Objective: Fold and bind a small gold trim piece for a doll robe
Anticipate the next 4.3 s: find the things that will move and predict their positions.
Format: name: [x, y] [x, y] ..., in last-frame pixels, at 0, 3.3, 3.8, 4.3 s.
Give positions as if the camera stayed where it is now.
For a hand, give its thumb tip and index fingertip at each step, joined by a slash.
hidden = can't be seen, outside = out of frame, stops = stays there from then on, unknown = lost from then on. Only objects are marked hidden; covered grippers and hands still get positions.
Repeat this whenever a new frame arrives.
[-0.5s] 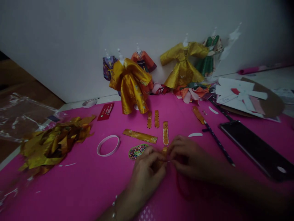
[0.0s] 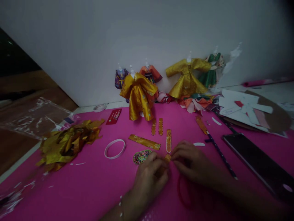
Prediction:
small gold trim strip: [168, 159] hidden [160, 180] [160, 180]
small clear plastic bag with scraps: [17, 196] outside outside outside
left hand: [163, 169]/[168, 172] outside/[28, 194] outside/[49, 202] outside/[53, 206]

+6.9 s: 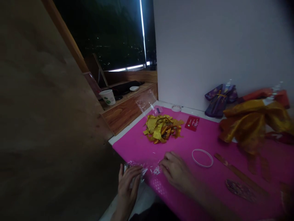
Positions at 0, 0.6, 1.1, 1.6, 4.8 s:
small clear plastic bag with scraps: [142, 171] [136, 171] [137, 173] [146, 176] [173, 144]
left hand: [137, 176]/[142, 174] [126, 177]/[129, 175] [129, 179]/[133, 178] [139, 184]/[145, 184] outside
right hand: [161, 166]/[162, 169] [158, 161]/[158, 156] [158, 161]/[157, 157] [165, 179]/[162, 182] unknown

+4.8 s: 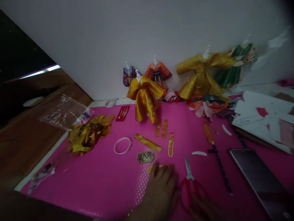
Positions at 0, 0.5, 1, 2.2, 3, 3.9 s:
left hand: [181, 189]/[180, 174] [139, 182]/[144, 173] [140, 181]/[144, 172] [141, 164]/[146, 161] [144, 181]/[152, 174] [127, 171]/[131, 162]

